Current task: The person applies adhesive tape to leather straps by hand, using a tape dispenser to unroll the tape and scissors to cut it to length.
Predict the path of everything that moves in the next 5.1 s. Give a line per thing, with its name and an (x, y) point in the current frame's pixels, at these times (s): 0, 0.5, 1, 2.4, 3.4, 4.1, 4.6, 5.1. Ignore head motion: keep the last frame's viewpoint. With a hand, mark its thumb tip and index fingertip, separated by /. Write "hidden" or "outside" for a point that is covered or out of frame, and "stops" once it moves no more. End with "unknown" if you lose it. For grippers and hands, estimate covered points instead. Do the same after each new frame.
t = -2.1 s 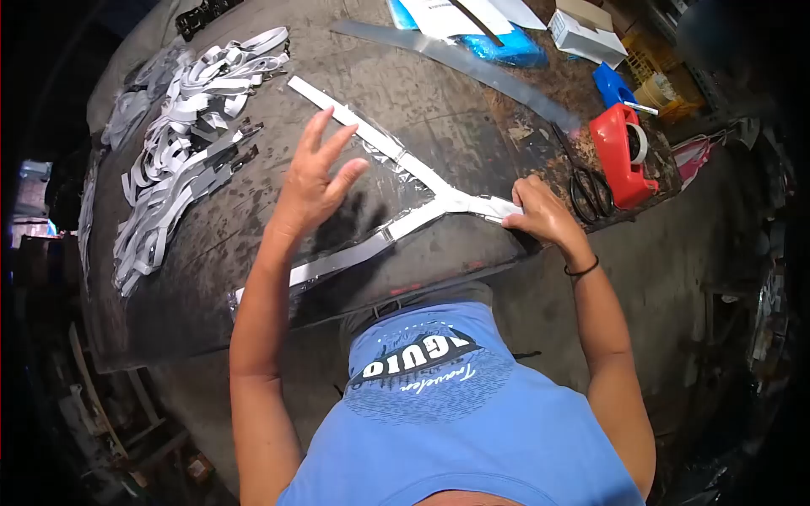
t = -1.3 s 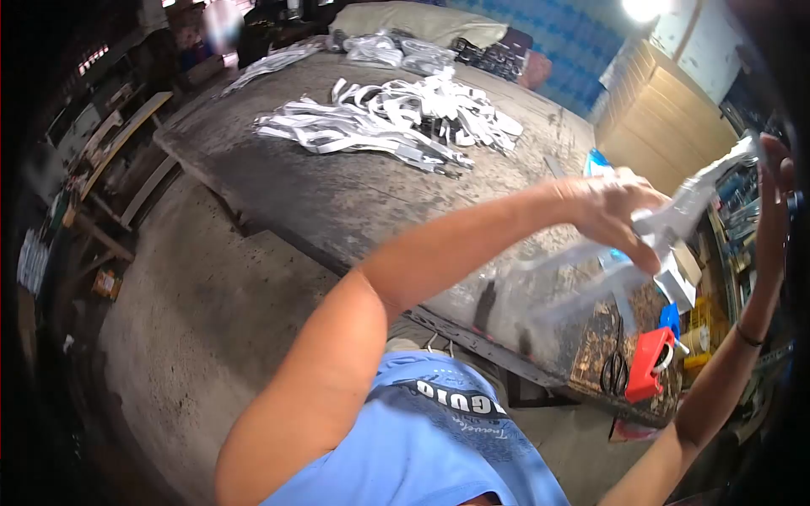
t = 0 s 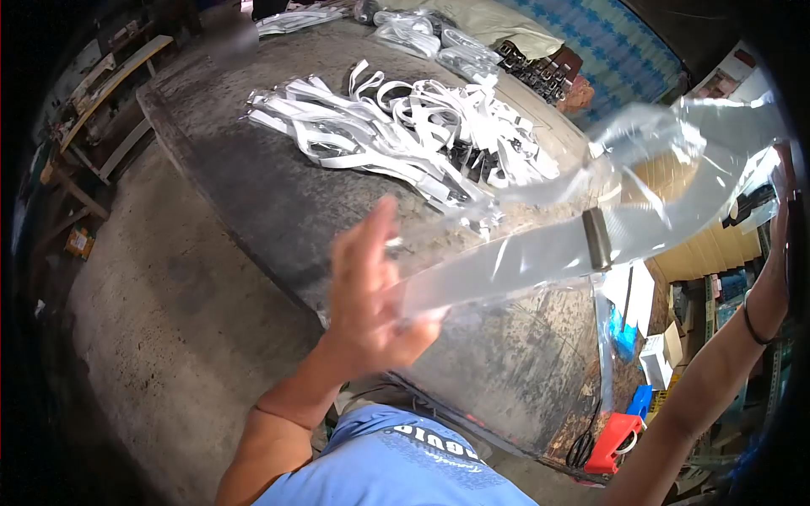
white suspenders in clear plastic sleeves: (633, 230) (648, 177) (616, 139) (398, 162) (402, 152) stops
long clear plastic sleeve: hidden hidden hidden hidden hidden (598, 313) (612, 327) (564, 371)
left hand: (424, 304)/(376, 216) (580, 270)/(581, 194) (519, 198)/(504, 128) (296, 124)/(278, 106) unknown

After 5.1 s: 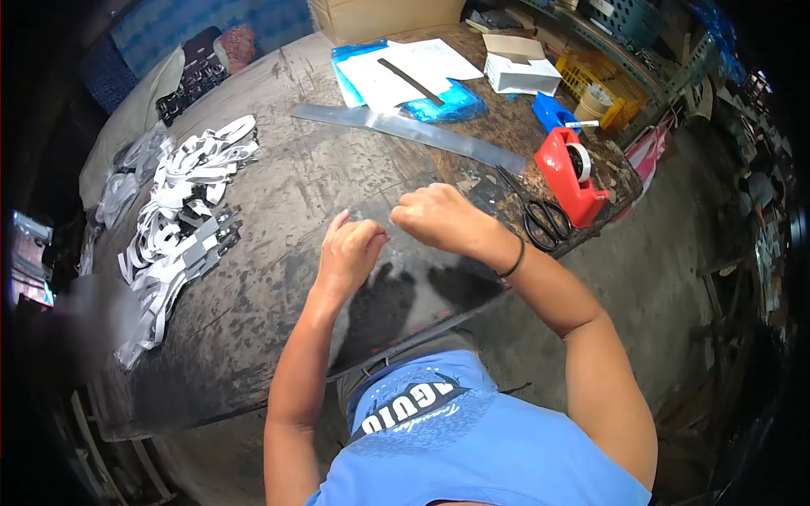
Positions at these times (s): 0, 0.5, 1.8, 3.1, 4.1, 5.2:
long clear plastic sleeve: (377, 228) (404, 249) (384, 240) (387, 243) (397, 248) (429, 270)
black scissors: (534, 211) (534, 211) (498, 244) (506, 243) (512, 242) (520, 217)
left hand: (380, 246)/(379, 220) (445, 226)/(448, 230) (460, 187)/(460, 194) (471, 188)/(470, 196) (486, 199)/(484, 207) (388, 312)/(386, 305)
right hand: (407, 224)/(408, 222) (501, 204)/(504, 186) (484, 262)/(489, 229) (493, 267)/(496, 228) (499, 263)/(503, 230) (587, 127)/(582, 126)

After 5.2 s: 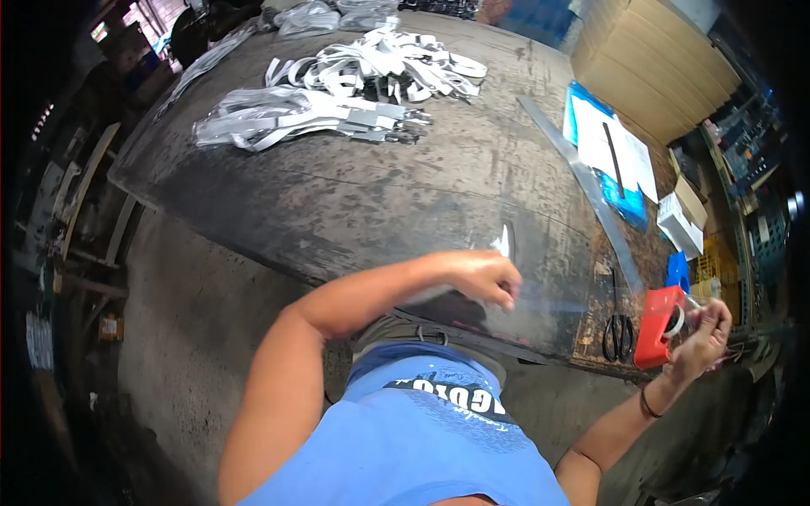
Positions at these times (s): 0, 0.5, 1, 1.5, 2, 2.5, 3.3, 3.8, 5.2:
long clear plastic sleeve: (551, 304) (461, 194) (481, 203) stops
black scissors: (616, 325) (616, 325) (616, 325) (616, 325) (616, 325) (616, 325) (614, 319) (627, 339) (611, 339)
long clear plastic sleeve: hidden hidden (589, 190) (590, 184) (572, 145) (563, 238) (527, 276) (533, 272) (539, 272)
left hand: (507, 306)/(505, 300) (300, 168)/(291, 166) (275, 154)/(276, 129) (324, 160)/(320, 127) (511, 149)/(531, 104) (570, 250)/(571, 243) (603, 283)/(598, 291) (617, 280)/(610, 285) (626, 296)/(616, 302)
right hand: (712, 304)/(710, 301) (584, 222)/(587, 223) (629, 242)/(636, 244) (636, 229)/(638, 232) (624, 173)/(626, 171) (631, 269)/(637, 268) (616, 342)/(631, 330) (613, 333)/(633, 323) (607, 347)/(608, 326)

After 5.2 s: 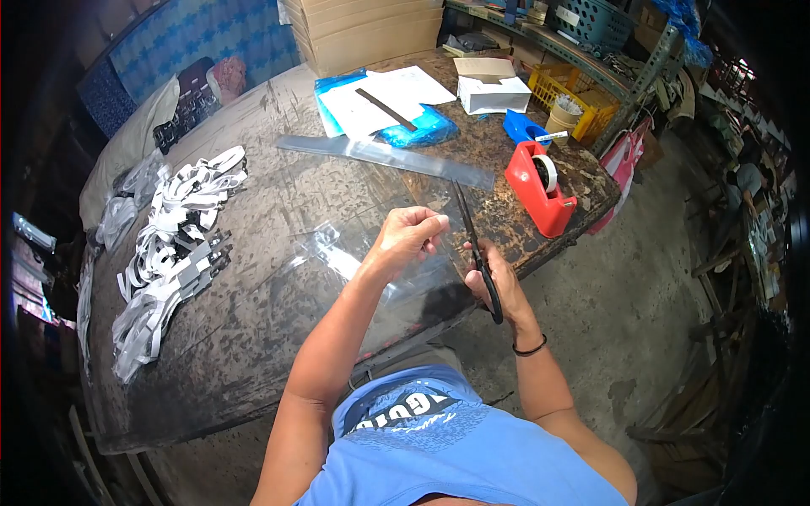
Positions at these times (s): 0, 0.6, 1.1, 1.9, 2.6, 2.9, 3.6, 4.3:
black scissors: (478, 258) (480, 257) (481, 254) (491, 215) (497, 222) stops
long clear plastic sleeve: (361, 276) (361, 274) (363, 275) (354, 275) (359, 297) (259, 328) (267, 342) (267, 342)
left hand: (444, 219)/(444, 231) (450, 221)/(448, 232) (452, 224)/(450, 233) (438, 230)/(440, 239) (284, 346)/(282, 340) (176, 378)/(171, 372) (140, 361)/(133, 346) (158, 221)/(156, 216)
right hand: (467, 275)/(470, 248) (467, 274)/(473, 247) (468, 269)/(474, 244) (490, 221)/(497, 197) (541, 175)/(525, 172) (382, 229)/(381, 238) (342, 276)/(337, 256) (337, 276)/(334, 255)

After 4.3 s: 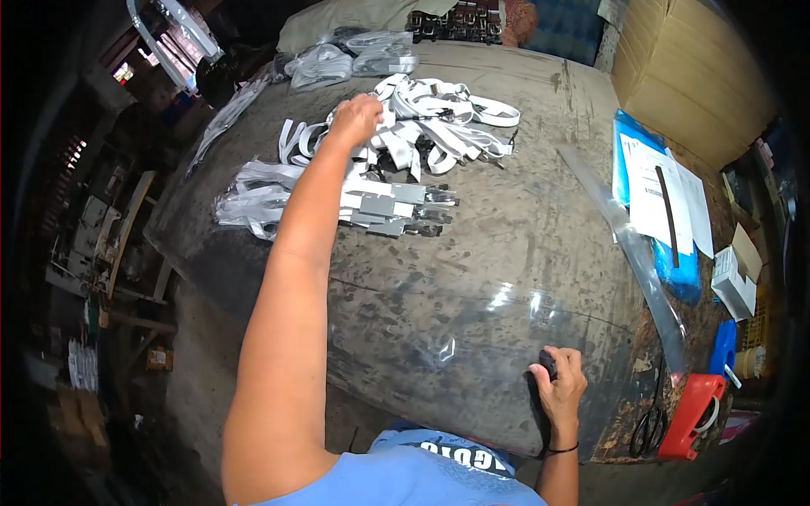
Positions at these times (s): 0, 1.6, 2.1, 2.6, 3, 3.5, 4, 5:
long clear plastic sleeve: (411, 342) (411, 342) (411, 342) (411, 342) (443, 338) (443, 334) (440, 329) (436, 337)
white Y-shaped suspenders: (386, 116) hidden (563, 219) (560, 250) stops

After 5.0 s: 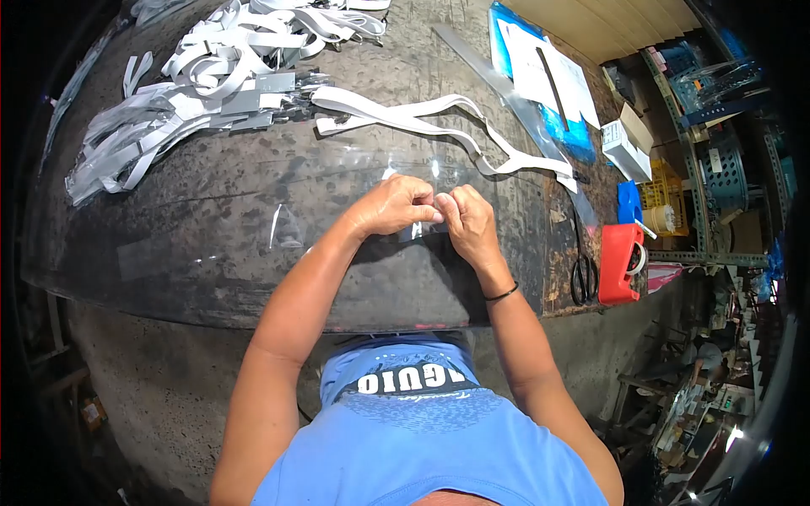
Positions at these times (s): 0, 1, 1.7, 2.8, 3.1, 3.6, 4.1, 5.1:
long clear plastic sleeve: (335, 230) (364, 240) (365, 242) (366, 239) (371, 235) (367, 232) (364, 232) (353, 224)
left hand: (434, 216)/(424, 209) (436, 210)/(427, 208) (435, 212)/(429, 207) (433, 209)/(425, 207) (433, 207)/(428, 207) (430, 200)/(428, 198) stops
right hand: (441, 200)/(447, 205) (444, 195)/(449, 205) (446, 189)/(449, 202) (439, 187)/(441, 199) (441, 183)/(441, 192) (437, 180)/(435, 191) (436, 183)/(436, 190) (438, 170)/(433, 182)

